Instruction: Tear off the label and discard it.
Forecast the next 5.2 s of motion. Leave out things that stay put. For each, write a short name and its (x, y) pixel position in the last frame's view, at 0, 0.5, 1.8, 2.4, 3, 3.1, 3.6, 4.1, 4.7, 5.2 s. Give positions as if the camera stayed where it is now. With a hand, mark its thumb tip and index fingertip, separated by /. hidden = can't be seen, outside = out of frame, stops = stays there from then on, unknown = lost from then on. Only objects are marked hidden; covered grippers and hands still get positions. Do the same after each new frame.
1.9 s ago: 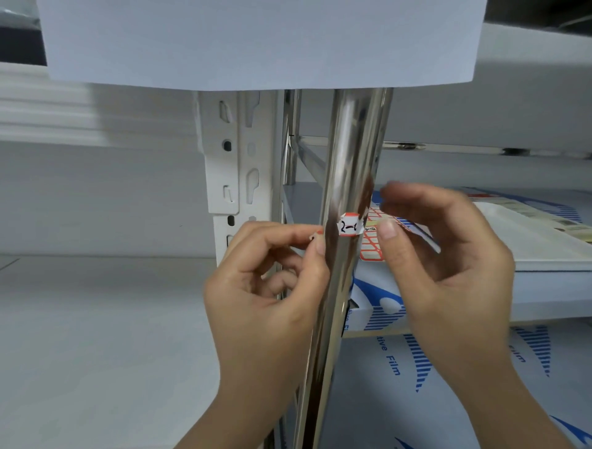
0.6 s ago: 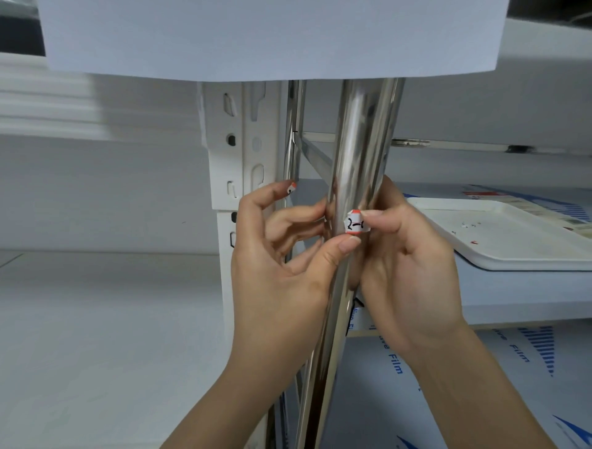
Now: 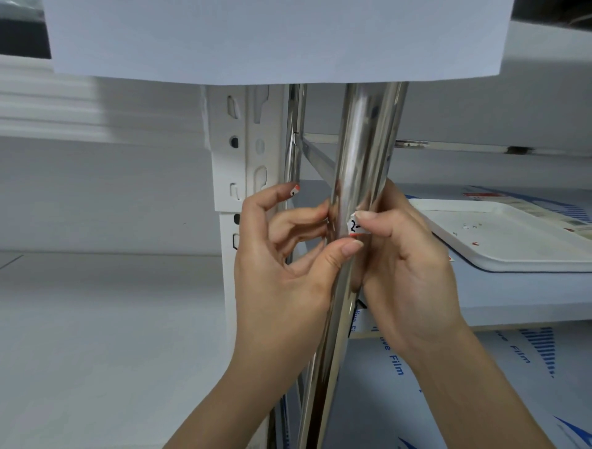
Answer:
small red and white label scrap: (295, 190) (294, 189) (295, 191) (295, 190) (295, 191) (295, 192) (293, 196) (360, 243) (380, 260) (427, 256)
left hand: (364, 243)/(306, 182) (364, 241)/(306, 180) (364, 243)/(306, 182) (365, 243)/(310, 184) (355, 242)/(308, 188) (355, 241)/(305, 190) (369, 245)/(306, 190) (375, 267)/(372, 226) (383, 270)/(388, 261) (357, 259)/(365, 268)
right hand: (349, 221)/(332, 197) (380, 215)/(359, 173) (380, 200)/(372, 206) (397, 213)/(394, 216) (377, 202)/(372, 206) (382, 196)/(373, 205) (394, 221)/(381, 227) (406, 239)/(391, 247) (392, 255)/(377, 261) (407, 264)/(369, 254)

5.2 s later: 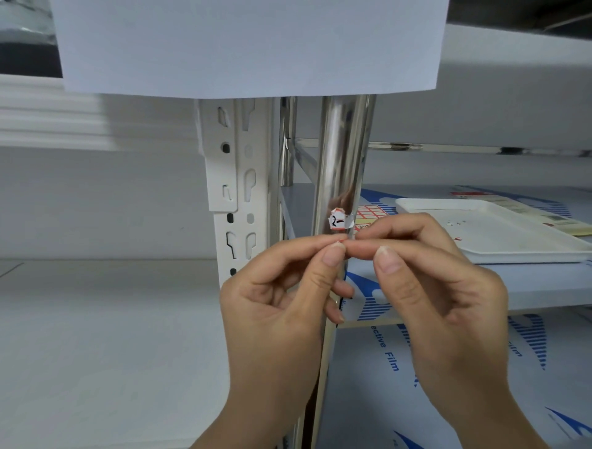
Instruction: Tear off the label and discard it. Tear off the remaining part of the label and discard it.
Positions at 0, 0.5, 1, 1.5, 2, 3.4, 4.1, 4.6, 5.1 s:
small red and white label scrap: (398, 245) (438, 241) (476, 237) hidden hidden hidden hidden hidden hidden
left hand: (337, 250)/(345, 258) (385, 255)/(403, 267) (483, 236)/(494, 252) (502, 220)/(520, 199) (452, 215)/(456, 201) (337, 211)/(333, 204) (333, 220)/(334, 215) (322, 200)/(332, 206) (329, 199)/(337, 203)
right hand: (378, 251)/(345, 243) (443, 237)/(432, 225) (470, 237)/(481, 229) (547, 173)/(533, 188) (476, 190)/(474, 188) (377, 175)/(344, 157) unknown

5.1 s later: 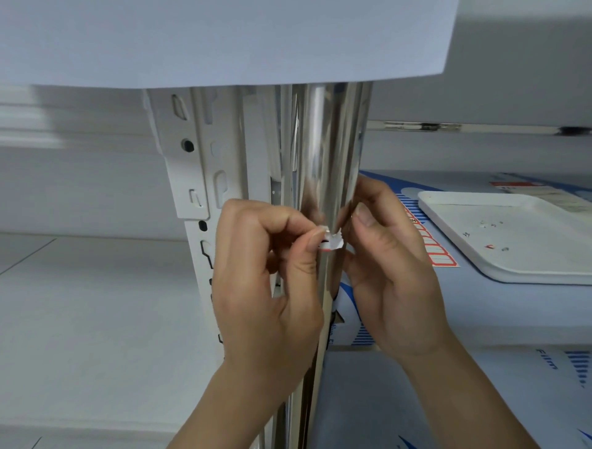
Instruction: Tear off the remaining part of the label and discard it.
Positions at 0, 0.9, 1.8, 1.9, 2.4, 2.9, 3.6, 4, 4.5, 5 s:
tiny white label scrap: (325, 231) (339, 235) (322, 235) (319, 235) (315, 198) (429, 224) (471, 227) (482, 219) (517, 214) hidden
left hand: (308, 215)/(316, 223) (309, 204)/(305, 220) (293, 212)/(306, 226) (294, 217)/(306, 230) (302, 179)/(301, 197) (416, 207)/(417, 221) (456, 231)/(476, 226) (480, 240)/(460, 226) (478, 222)/(477, 222) (496, 224)/(500, 221)
right hand: (353, 210)/(326, 180) (353, 198)/(325, 174) (353, 217)/(324, 181) (352, 218)/(325, 178) (351, 212)/(324, 181) (448, 219)/(424, 201) (479, 235)/(465, 227) (480, 222)/(488, 211) (519, 211)/(522, 203) (549, 196)/(574, 187)

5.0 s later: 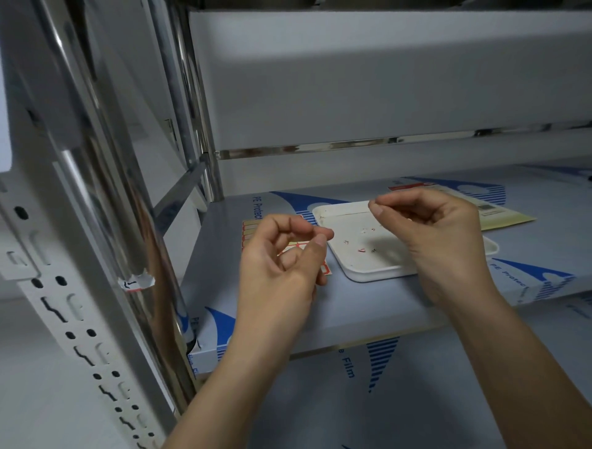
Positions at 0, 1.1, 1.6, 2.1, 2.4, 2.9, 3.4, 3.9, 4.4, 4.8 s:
left hand: (321, 236)/(315, 235) (316, 243)/(307, 243) (284, 246)/(281, 274) (128, 278)/(91, 267) (111, 287)/(90, 256) (123, 284)/(159, 245) (125, 285)/(159, 256) (123, 286)/(154, 253) stops
right hand: (371, 204)/(378, 196) (368, 206)/(362, 197) (327, 197)/(319, 216) (194, 276)/(185, 229) (161, 293)/(161, 235) (160, 291)/(155, 266) (150, 293)/(147, 276) (164, 281)/(153, 265) (155, 282)/(156, 266) (152, 281)/(154, 268)

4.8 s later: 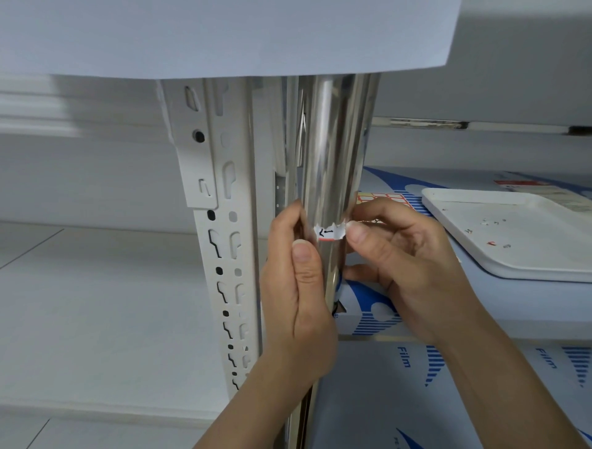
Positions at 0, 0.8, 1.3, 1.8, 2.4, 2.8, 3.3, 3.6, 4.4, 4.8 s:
left hand: (302, 233)/(325, 206) (300, 233)/(322, 203) (301, 234)/(322, 203) (301, 233)/(324, 204) (300, 234)/(324, 204) (298, 236)/(320, 205) (301, 237)/(322, 206) (301, 235)/(321, 205) (300, 234)/(325, 210) (312, 236)/(298, 200)
right hand: (335, 234)/(335, 221) (347, 227)/(333, 217) (346, 225)/(332, 220) (345, 228)/(336, 220) (346, 234)/(332, 219) (350, 235)/(331, 219) (341, 242)/(328, 221) (345, 244)/(331, 221) (335, 246)/(345, 203) (354, 239)/(356, 223)

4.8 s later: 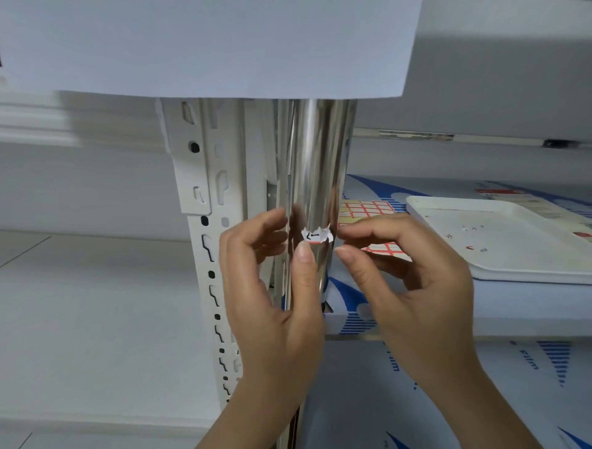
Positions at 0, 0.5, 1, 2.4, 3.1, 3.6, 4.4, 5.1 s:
left hand: (300, 240)/(286, 206) (309, 241)/(296, 225) (314, 244)/(313, 239) (312, 238)/(309, 234) (315, 245)/(312, 238) (315, 244)/(300, 237) (314, 234)/(312, 233) (312, 230)/(311, 240)
right hand: (339, 242)/(341, 228) (332, 242)/(318, 212) (326, 253)/(320, 219) (323, 255)/(318, 216) (327, 273)/(324, 223) stops

